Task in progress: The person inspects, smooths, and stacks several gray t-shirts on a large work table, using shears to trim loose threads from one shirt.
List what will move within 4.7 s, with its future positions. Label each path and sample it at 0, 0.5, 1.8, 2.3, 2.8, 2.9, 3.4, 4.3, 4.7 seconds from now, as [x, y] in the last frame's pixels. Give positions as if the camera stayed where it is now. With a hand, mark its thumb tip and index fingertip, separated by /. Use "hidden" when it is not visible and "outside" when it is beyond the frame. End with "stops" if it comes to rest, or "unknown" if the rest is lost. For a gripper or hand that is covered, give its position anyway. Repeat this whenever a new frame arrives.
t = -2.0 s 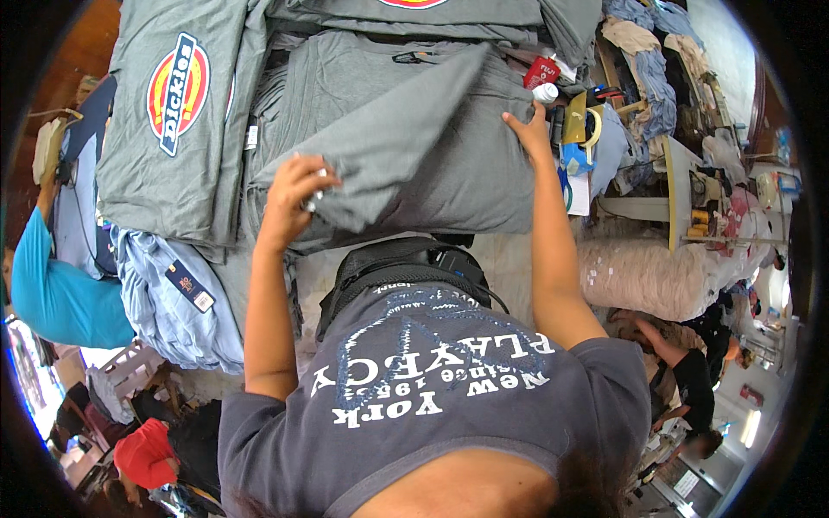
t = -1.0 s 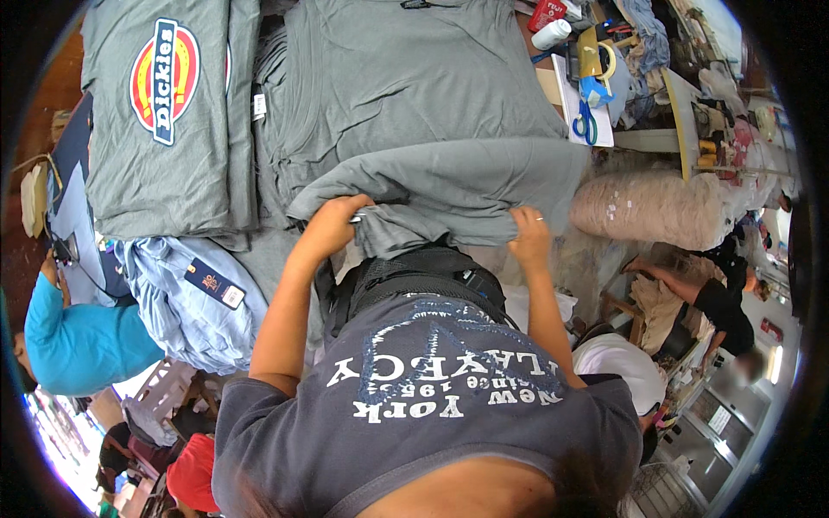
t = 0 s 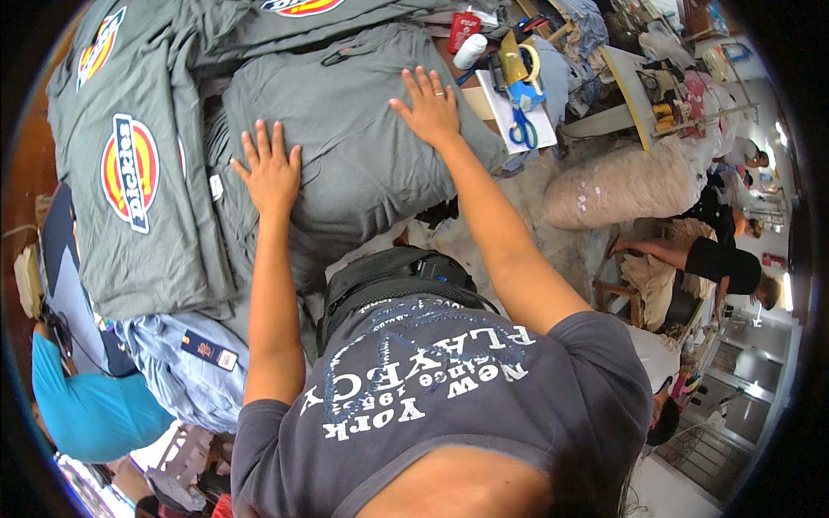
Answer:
gray t-shirt: [356, 142] [356, 142] [356, 142] [356, 142] [361, 144] [358, 158] [305, 112] [322, 137] [319, 141]
blue pen: hidden [470, 79] [483, 66] [483, 66] [483, 66] hidden hidden hidden hidden
left hand: [295, 147]/[279, 124] [320, 101]/[333, 74] [330, 105]/[348, 82] [266, 210]/[256, 206] [257, 243]/[248, 245] [232, 258]/[225, 261] [129, 77]/[111, 77] [230, 269]/[219, 259] [221, 265]/[214, 264]
right hand: [396, 104]/[411, 72] [459, 81]/[478, 65] [391, 92]/[388, 65] [469, 136]/[475, 125] [501, 156]/[513, 152] [522, 141]/[533, 141] outside [488, 156]/[476, 148] [478, 151]/[470, 137]

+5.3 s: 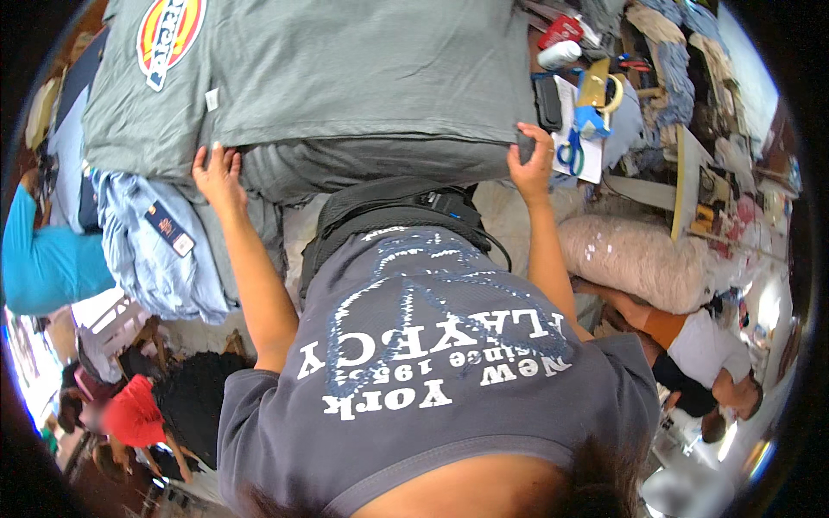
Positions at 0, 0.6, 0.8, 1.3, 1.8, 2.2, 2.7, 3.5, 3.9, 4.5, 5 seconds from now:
gray t-shirt: [369, 71] [372, 71] [372, 70] [361, 60] [356, 55] [357, 53] [353, 39] [346, 35] [344, 35] [345, 37] [371, 53]
blue-handled scissors: [571, 148] [568, 143] [574, 148] [619, 141] [467, 84] [437, 88] [288, 120] [271, 120] [256, 122] [251, 123] [526, 82]
left hand: [218, 147]/[205, 149] [223, 143]/[226, 151] [228, 141]/[233, 151] [230, 145]/[235, 151] [230, 146]/[231, 150] [231, 136]/[236, 131] [240, 140]/[232, 134] [240, 137]/[230, 131] [240, 136]/[232, 133] [243, 137]/[234, 133] [240, 143]/[230, 147]
right hand: [519, 147]/[527, 133] [566, 145]/[578, 137] [570, 155]/[584, 143] [615, 149]/[621, 129] [478, 101]/[476, 77] [442, 104]/[438, 76] [318, 137]/[305, 102] [301, 137]/[287, 103] [288, 139]/[276, 105] [279, 140]/[270, 107] [527, 107]/[538, 83]

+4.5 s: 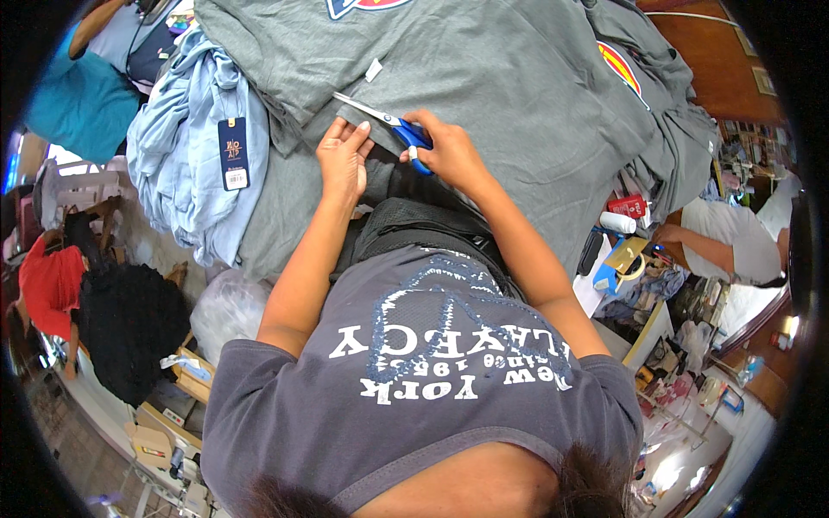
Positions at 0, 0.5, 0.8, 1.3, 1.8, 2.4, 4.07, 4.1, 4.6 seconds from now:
gray t-shirt: [492, 104] [500, 127] [505, 138] [500, 119] [502, 123] [505, 131] [497, 127] [495, 131] [506, 146]
blue-handled scissors: [399, 127] [591, 235] [583, 272] [584, 279] stops
small piece of masking tape: hidden hidden hidden hidden [598, 282] [605, 296] [351, 103] stops
left hand: [368, 124]/[361, 114] [354, 124]/[340, 119] [349, 109]/[342, 105] [341, 106]/[338, 100] [340, 106]/[340, 102] [358, 105]/[359, 95] [355, 129]/[353, 109] [350, 128]/[347, 113] [340, 111]/[333, 115]
right hand: [403, 156]/[412, 121] [576, 248]/[594, 236] [575, 280]/[586, 274] [613, 277]/[614, 282] [612, 286]/[608, 283] [607, 293]/[604, 292] [385, 128]/[391, 95] [396, 136]/[400, 105] [558, 266]/[572, 260]

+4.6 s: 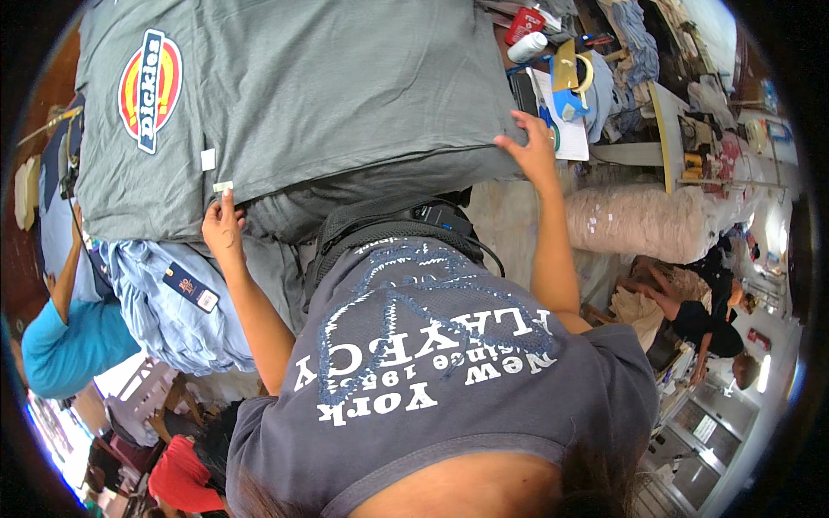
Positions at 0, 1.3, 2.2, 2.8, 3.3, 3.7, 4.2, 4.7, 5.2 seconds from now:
gray t-shirt: [356, 91] [357, 90] [367, 82] [381, 107] [378, 96] [403, 108] [461, 53] [626, 259] [662, 181]
left hand: [227, 193]/[230, 199] [227, 176]/[234, 173] [247, 161]/[241, 149] [230, 150]/[223, 146] [245, 109]/[236, 119] [146, 103]/[151, 100] [157, 9]/outside outside [716, 98]/[729, 100]
right hand: [508, 135]/[517, 119] [518, 108]/[520, 107] [504, 111]/[514, 97] [516, 100]/[512, 101] [486, 41]/[479, 39] [603, 35]/[595, 31] [715, 62]/[714, 59] [711, 63]/[709, 58] [659, 236]/[673, 196]

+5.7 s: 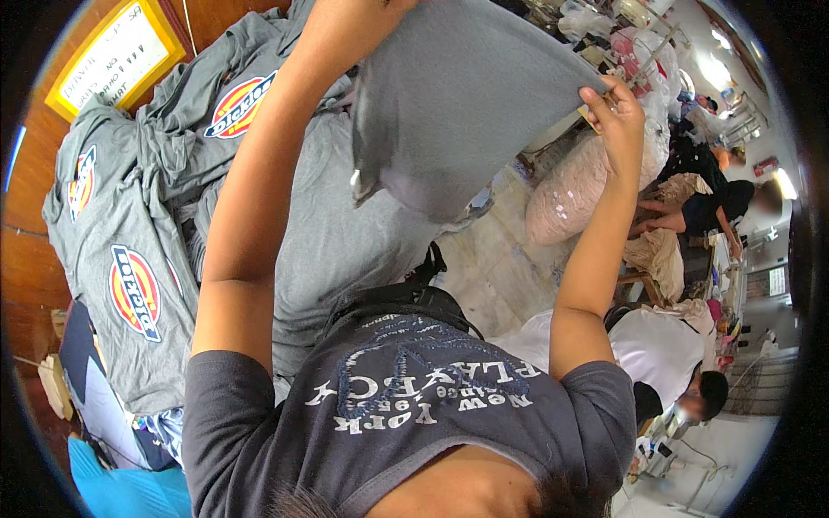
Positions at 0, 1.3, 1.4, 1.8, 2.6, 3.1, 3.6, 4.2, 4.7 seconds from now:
gray t-shirt: [453, 104] outside outside [352, 31] hidden hidden hidden hidden hidden
gray t-shirt: [330, 240] [330, 240] [330, 240] [330, 240] [324, 229] [327, 235] [303, 228] [295, 220] [296, 226]
left hand: outside [253, 289]/[238, 275] [252, 308]/[236, 297] [258, 321]/[244, 320] [251, 339]/[244, 334] [250, 344]/[246, 340] [104, 296]/[95, 286] [233, 333]/[219, 329] [228, 345]/[225, 345]
right hand: [582, 90]/[586, 82] outside [380, 1]/outside [354, 74]/[346, 66] [445, 189]/[450, 184] [445, 199]/[451, 187] [434, 46]/[434, 32] [414, 209]/[400, 193] [430, 197]/[425, 196]

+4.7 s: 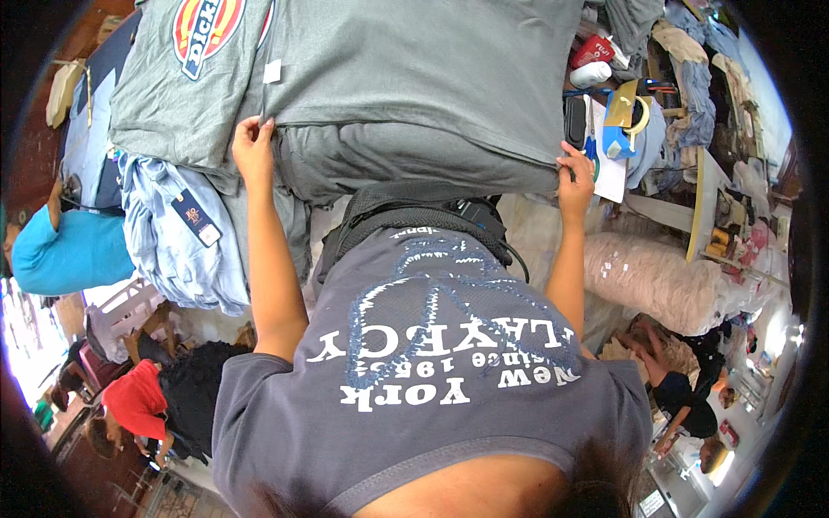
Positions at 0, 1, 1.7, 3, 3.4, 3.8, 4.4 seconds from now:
gray t-shirt: [421, 71] [426, 89] [431, 82] [437, 62] [425, 58] stops
left hand: [268, 122]/[263, 120] [271, 139]/[251, 123] [261, 137]/[244, 125] [405, 127]/[422, 108] [410, 140]/[425, 117] [368, 141]/[372, 107] [305, 108]/[298, 86]
right hand: [565, 168]/[564, 162] [566, 177]/[579, 159] [561, 175]/[563, 171] [574, 142]/[576, 137] [532, 140]/[540, 120] stops

